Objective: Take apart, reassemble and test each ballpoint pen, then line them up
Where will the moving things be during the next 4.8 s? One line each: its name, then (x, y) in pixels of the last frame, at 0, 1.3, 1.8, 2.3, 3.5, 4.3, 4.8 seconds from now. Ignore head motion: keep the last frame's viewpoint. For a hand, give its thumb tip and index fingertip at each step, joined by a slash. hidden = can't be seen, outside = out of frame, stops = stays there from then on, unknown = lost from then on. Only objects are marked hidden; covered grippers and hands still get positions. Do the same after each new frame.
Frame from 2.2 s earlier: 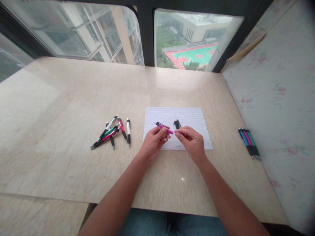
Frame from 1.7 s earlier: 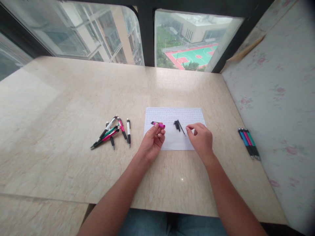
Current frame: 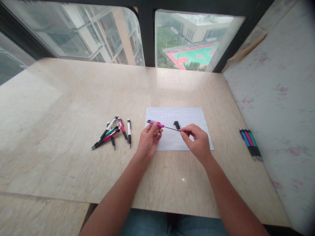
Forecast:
right hand: (183, 133)/(180, 133) (185, 130)/(179, 125) (185, 130)/(184, 131) (184, 131)/(183, 132) (183, 132)/(182, 133) (181, 134)/(180, 127) (180, 134)/(176, 123)

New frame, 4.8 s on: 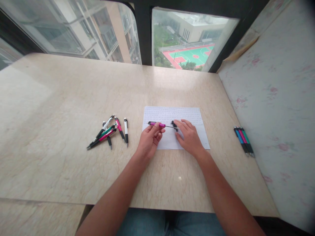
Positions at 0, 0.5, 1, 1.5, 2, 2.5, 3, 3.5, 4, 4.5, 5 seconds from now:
purple ballpoint pen: (157, 124) (157, 124) (155, 124) (153, 123) (158, 124) (160, 126) (159, 126) (159, 125) (161, 127) stops
black lower pen tube: (175, 125) (177, 125) (182, 120) (183, 126) (179, 128) (175, 128) stops
left hand: (159, 123)/(160, 125) (160, 123)/(161, 125) (158, 122)/(158, 124) (156, 122)/(157, 123) (161, 124)/(162, 125) (164, 125)/(163, 125) (163, 125)/(163, 125) (163, 125)/(163, 126) (165, 126)/(164, 126) stops
right hand: (178, 133)/(173, 121) (181, 130)/(177, 125) (186, 124)/(185, 123) (190, 127)/(189, 126) (181, 130)/(180, 128) (179, 131)/(178, 129) (179, 130)/(177, 129) (181, 131)/(177, 131) (180, 131)/(178, 129) (179, 132)/(179, 131) (178, 133)/(177, 136)

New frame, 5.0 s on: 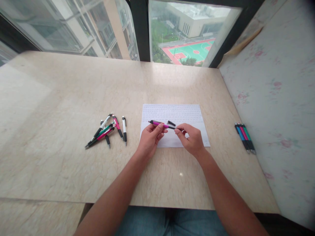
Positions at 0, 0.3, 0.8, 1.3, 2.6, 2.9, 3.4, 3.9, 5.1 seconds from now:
purple ballpoint pen: (161, 125) (161, 125) (161, 125) (161, 125) (153, 121) (155, 121) (161, 124) (153, 121) (155, 121)
black lower pen tube: (174, 128) (174, 128) (174, 128) (173, 127) (164, 120) (166, 122) hidden hidden hidden
black rubber grip sleeve: (171, 123) (171, 123) (171, 123) (171, 123) (178, 121) (176, 122) (172, 125) (163, 120) (165, 122)
small metal pen tip: hidden hidden hidden hidden (168, 124) (168, 124) (168, 124) (168, 124) (177, 124)
left hand: (164, 124)/(163, 125) (165, 124)/(163, 125) (165, 125)/(164, 125) (165, 124)/(164, 125) (154, 119)/(153, 120) (156, 121)/(156, 121) (162, 123)/(162, 123) (154, 119)/(153, 120) (156, 120)/(155, 121)
right hand: (177, 131)/(176, 133) (178, 129)/(177, 129) (177, 129)/(177, 133) (178, 129)/(177, 133) (183, 124)/(183, 121) (182, 126)/(180, 123) (178, 128)/(176, 125) (176, 130)/(174, 127) (178, 125)/(176, 125)

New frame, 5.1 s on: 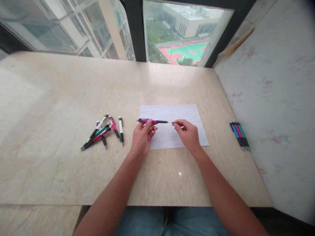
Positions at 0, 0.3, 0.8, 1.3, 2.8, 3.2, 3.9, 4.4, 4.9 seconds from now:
purple ballpoint pen: (152, 121) (152, 122) (156, 123) (157, 123) (157, 124) (158, 124) (179, 119) (180, 120) (189, 118)
black rubber grip sleeve: (162, 122) (163, 122) (166, 124) (166, 124) (166, 125) (167, 126) (173, 128) (173, 127) (181, 124)
small metal pen tip: (173, 123) (174, 123) (173, 125) (173, 125) (173, 127) (172, 128) (169, 134) (168, 133) (175, 129)
left hand: (152, 120)/(152, 121) (153, 120)/(152, 121) (157, 122)/(156, 122) (157, 122)/(156, 121) (159, 123)/(157, 122) (159, 123)/(157, 123) (166, 127)/(166, 129) (167, 129)/(166, 130) (175, 148)/(176, 150)
right hand: (175, 125)/(173, 124) (176, 126)/(174, 124) (175, 127)/(172, 126) (174, 126)/(172, 126) (174, 127)/(171, 130) (173, 128)/(171, 132) (175, 126)/(178, 118) (177, 125)/(194, 106) (186, 119)/(200, 108)

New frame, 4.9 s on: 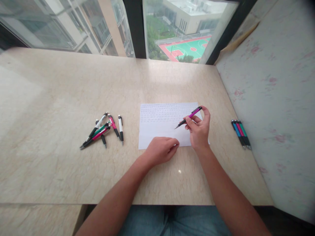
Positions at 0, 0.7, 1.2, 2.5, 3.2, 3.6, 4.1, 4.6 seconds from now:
purple ballpoint pen: (190, 117) (181, 120) (180, 121) (181, 119) (187, 129) (195, 125) (186, 131) (189, 132)
black rubber grip sleeve: (182, 123) (174, 127) (174, 128) (174, 127) (175, 126) (184, 123) (174, 130) (177, 130)
small metal pen tip: (176, 128) (170, 132) (170, 134) (170, 132) hidden hidden hidden hidden
sheet of paper with writing: (172, 125) (172, 125) (172, 125) (172, 125) (172, 125) (175, 123) (181, 126) (183, 126)
left hand: (176, 147)/(177, 148) (179, 151)/(179, 154) (179, 151)/(179, 154) (179, 151)/(179, 153) (179, 152)/(181, 154) (175, 145)/(175, 146) (181, 153)/(182, 156) (183, 158)/(178, 161)
right hand: (187, 118)/(201, 107) (179, 122)/(192, 109) (177, 123)/(189, 109) (177, 121)/(181, 113) (176, 123)/(173, 125) (185, 118)/(180, 122) (172, 126)/(170, 130) (172, 128)/(172, 132)

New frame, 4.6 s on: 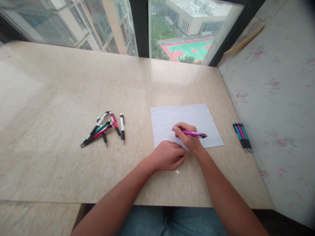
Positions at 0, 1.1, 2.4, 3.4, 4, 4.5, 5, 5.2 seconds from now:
purple ballpoint pen: (190, 133) (172, 130) (172, 129) (198, 121) (190, 123) (193, 121) (231, 133) (230, 134)
black rubber grip sleeve: (179, 131) (163, 129) (164, 129) (193, 127) (184, 131) (192, 131) hidden hidden
left hand: (184, 159)/(179, 162) (181, 172)/(175, 172) (182, 172)/(175, 172) (180, 153)/(174, 157) (178, 151)/(173, 156) (178, 151)/(171, 155) (177, 149)/(169, 153) (177, 149)/(169, 152)
right hand: (174, 128)/(174, 133) (157, 127)/(160, 132) (159, 125)/(163, 133) (196, 119)/(202, 110) (188, 122)/(197, 110) (191, 119)/(194, 112) (232, 135)/(230, 136) (232, 137)/(232, 137)

